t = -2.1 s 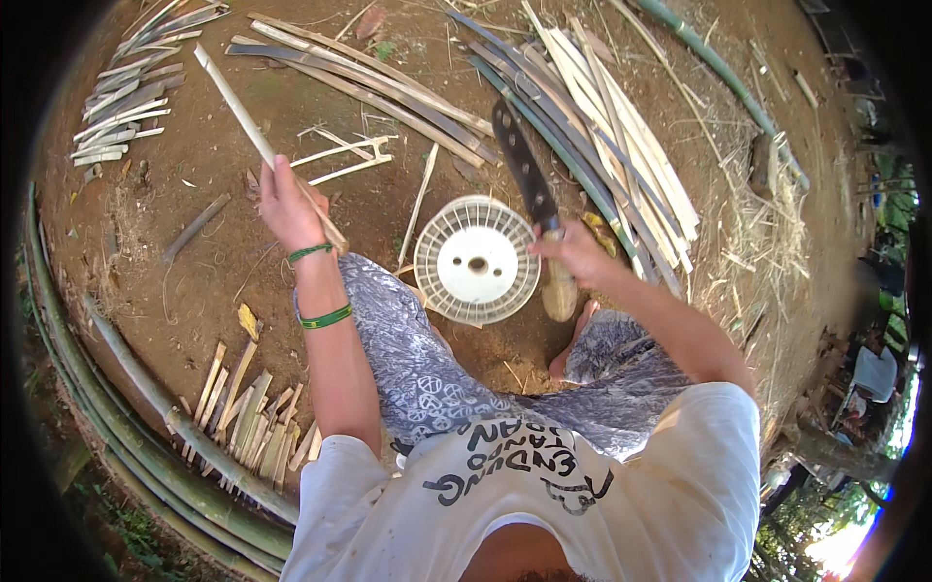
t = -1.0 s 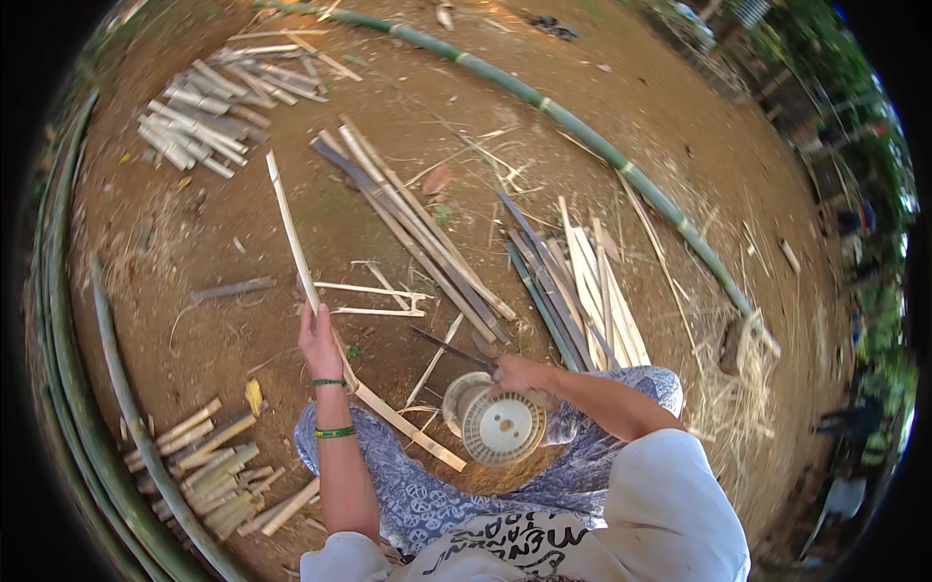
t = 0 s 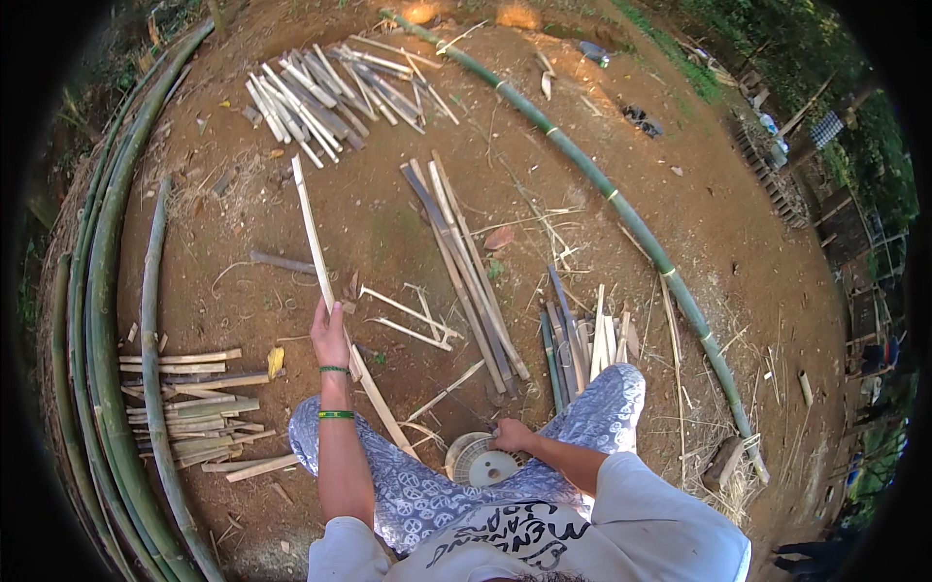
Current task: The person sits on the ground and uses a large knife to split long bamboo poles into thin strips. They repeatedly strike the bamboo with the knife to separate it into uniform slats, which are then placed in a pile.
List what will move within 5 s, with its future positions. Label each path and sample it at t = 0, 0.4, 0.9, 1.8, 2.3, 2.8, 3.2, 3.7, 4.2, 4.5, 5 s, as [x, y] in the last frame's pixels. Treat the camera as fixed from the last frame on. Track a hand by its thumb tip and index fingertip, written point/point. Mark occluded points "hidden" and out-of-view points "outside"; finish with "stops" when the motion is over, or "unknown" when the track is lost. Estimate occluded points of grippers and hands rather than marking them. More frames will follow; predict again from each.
long bamboo slat: [332, 308] [354, 285] [380, 290] [459, 241] [514, 311] [527, 321] stops
large knife with holes in the blade: [473, 418] [457, 390] [454, 379] [483, 354] [501, 337] [520, 368] [559, 341] [491, 374] [504, 361] [515, 345] [495, 374]
white plastic spool stool: [482, 463] [493, 435] stops
left hand: [336, 302]/[325, 292] [362, 292]/[355, 285] [386, 313]/[376, 306] [462, 253]/[460, 262] [498, 311]/[505, 323] [513, 318]/[525, 327] [514, 337]/[521, 341] [509, 341]/[519, 342] [513, 347]/[519, 344] [511, 351]/[520, 349] [505, 349]/[515, 351]
right hand: [488, 445]/[499, 432] [470, 418]/[479, 408] [457, 396]/[463, 393] [469, 382]/[468, 377] [492, 375]/[492, 379] [529, 383]/[536, 391] [551, 390]/[558, 393] [537, 417]/[541, 403] [544, 408]/[549, 394] [549, 395]/[551, 383] [544, 405]/[545, 392]

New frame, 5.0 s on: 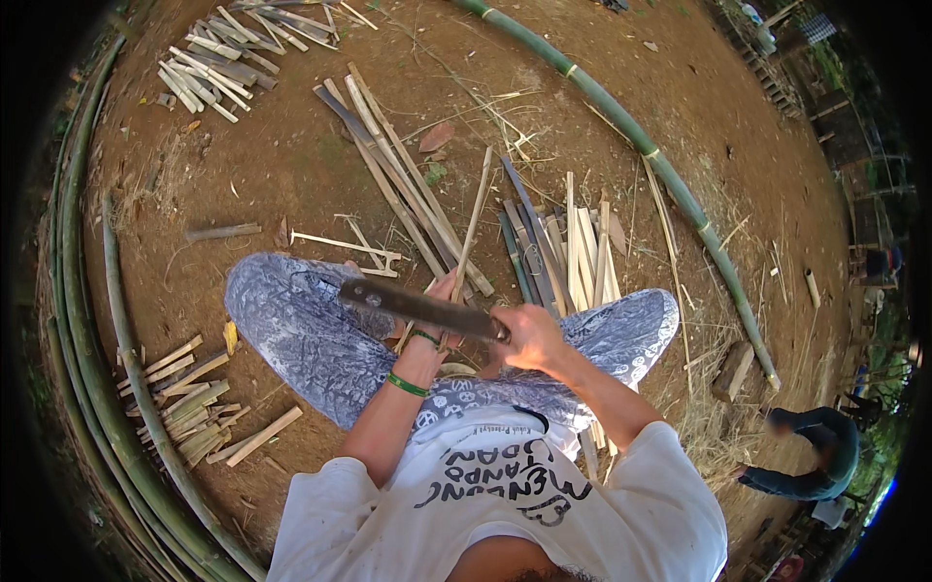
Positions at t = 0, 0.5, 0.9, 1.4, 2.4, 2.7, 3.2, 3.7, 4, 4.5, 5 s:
long bamboo slat: [469, 240] [465, 238] [467, 241] [469, 238] [466, 244] [452, 272] [453, 286] [451, 285] [448, 300] [449, 259] [457, 230]
large knife with holes in the blade: [430, 310] [429, 289] [431, 306] [434, 297] [437, 285] [455, 271] [431, 340] [447, 306] [457, 262] [440, 254] [507, 123]
left hand: [447, 271]/[461, 270] [441, 274]/[455, 262] [447, 272]/[461, 268] [449, 276]/[459, 265] [445, 280]/[460, 272] [429, 318]/[445, 313] [429, 331]/[442, 319] [426, 330]/[443, 318] [427, 324]/[447, 315] [414, 339]/[427, 317] [386, 394]/[404, 352]
right hand: [496, 343]/[498, 324] [492, 327]/[492, 307] [501, 330]/[501, 313] [499, 329]/[500, 314] [501, 302]/[502, 287] [502, 305]/[507, 292] [500, 355]/[499, 337] [508, 323]/[505, 310] [509, 295]/[509, 281] [516, 276]/[517, 256] [563, 179]/[566, 165]

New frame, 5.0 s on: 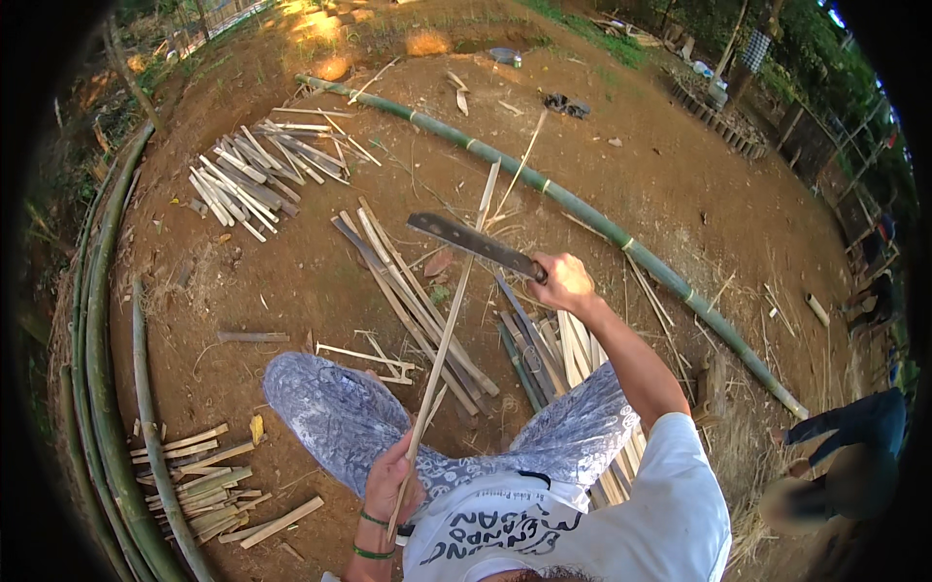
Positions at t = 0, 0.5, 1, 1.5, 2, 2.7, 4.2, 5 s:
long bamboo slat: [449, 332] [431, 329] [439, 315] [431, 268] [450, 267] [447, 280] [408, 273] [448, 260]
large knife with holes in the blade: [481, 246] [457, 260] [533, 163] [434, 339] [412, 370] [474, 211] [509, 254] [413, 369]
left hand: [399, 459]/[414, 430] [382, 479]/[404, 448] [427, 451]/[420, 425] [443, 377]/[443, 370] [474, 408]/[468, 390] [469, 427]/[451, 373] [400, 366]/[421, 347] [438, 394]/[455, 380]
right hand: [530, 283]/[532, 271] [524, 275]/[519, 262] [532, 232]/[539, 241] [507, 371]/[506, 353] [498, 375]/[501, 358] [524, 263]/[529, 260] [530, 313]/[545, 316] [505, 359]/[507, 348]

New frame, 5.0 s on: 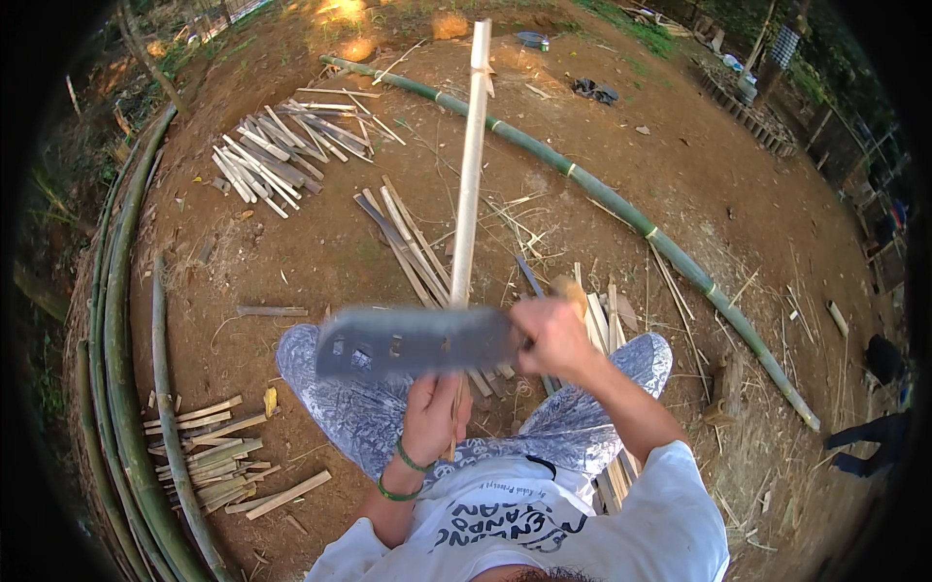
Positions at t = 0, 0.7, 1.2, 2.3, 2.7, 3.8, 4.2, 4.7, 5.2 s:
long bamboo slat: [466, 233] [478, 237] [497, 263] [448, 239] [446, 234] [471, 206] [490, 213] [464, 221] [471, 198]
large knife with holes in the blade: [425, 342] [444, 343] [528, 168] [619, 108] [541, 218] [427, 321] [451, 240] [433, 331] [433, 336]
left hand: [449, 369]/[467, 356] [440, 404]/[462, 393] [431, 446]/[456, 433] [383, 452]/[422, 451] [426, 359]/[443, 339] [478, 367]/[480, 373] [490, 404]/[473, 355] [472, 375]/[451, 324] [464, 376]/[462, 342]
right hand: [520, 337]/[523, 326] [542, 324]/[541, 316] [590, 219]/[592, 208] [616, 166]/[621, 173] [544, 280]/[561, 284] [510, 324]/[518, 305] [536, 275]/[537, 261] [521, 338]/[521, 326] [519, 319]/[524, 306]

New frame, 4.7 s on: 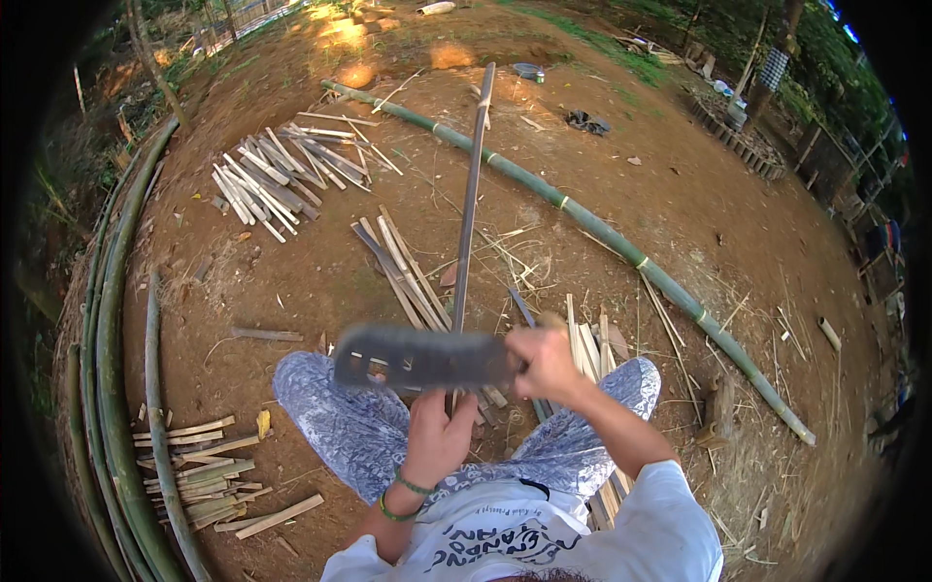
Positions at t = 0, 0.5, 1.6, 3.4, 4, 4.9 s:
long bamboo slat: [465, 255] [472, 233] [511, 255] [489, 291] [496, 309] [476, 296]
large knife with holes in the blade: [433, 359] [433, 364] [454, 349] [495, 257] [493, 264] [612, 131]
left hand: [470, 402]/[451, 353] [463, 403]/[462, 370] [466, 441]/[449, 397] [450, 493]/[455, 457] [438, 505]/[441, 481] [421, 519]/[423, 514]
right hand: [517, 367]/[517, 356] [516, 349]/[520, 336] [546, 343]/[549, 340] [577, 294]/[580, 281] [588, 263]/[589, 255] [627, 194]/[631, 192]

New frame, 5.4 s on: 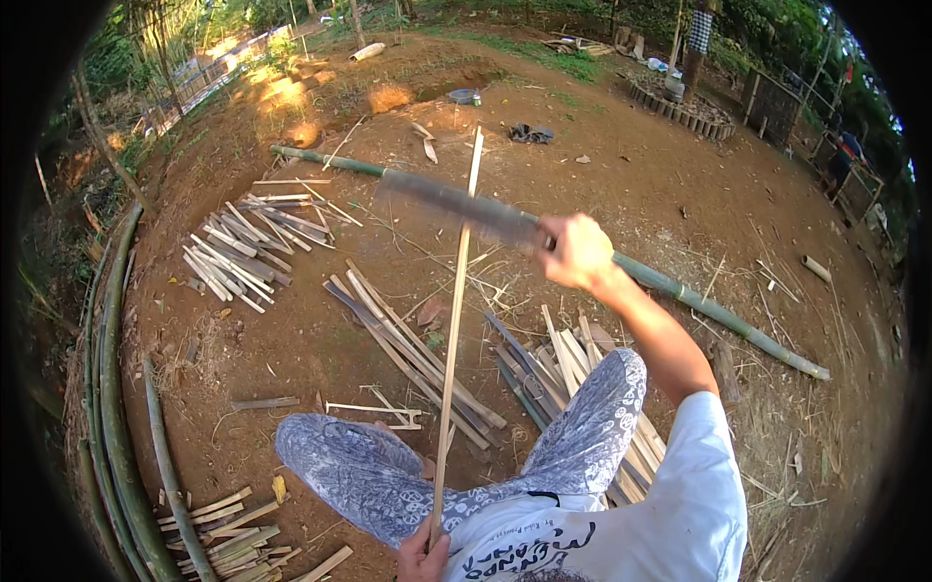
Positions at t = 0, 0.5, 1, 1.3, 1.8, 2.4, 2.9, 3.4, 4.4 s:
long bamboo slat: [454, 335] [456, 348] [462, 349] [457, 357] [471, 359] [455, 339] [390, 325] [415, 305] [430, 337]
large knife with holes in the blade: [469, 210] [470, 239] [485, 209] [489, 202] [552, 138] [497, 201] [505, 166] [460, 178] [463, 183]
left hand: [443, 534]/[443, 527] [446, 539]/[442, 522] [443, 543]/[439, 525] [436, 547]/[433, 531] [448, 549]/[448, 541] [448, 548]/[450, 545] [422, 539]/[435, 544] [430, 515]/[437, 487] [431, 505]/[449, 492]
right hand: [544, 256]/[546, 250] [539, 261]/[548, 254] [547, 256]/[547, 244] [544, 246]/[544, 235] [565, 207]/[569, 206] [540, 240]/[544, 234] [528, 229]/[533, 232] [434, 267]/[437, 271] [439, 275]/[442, 279]

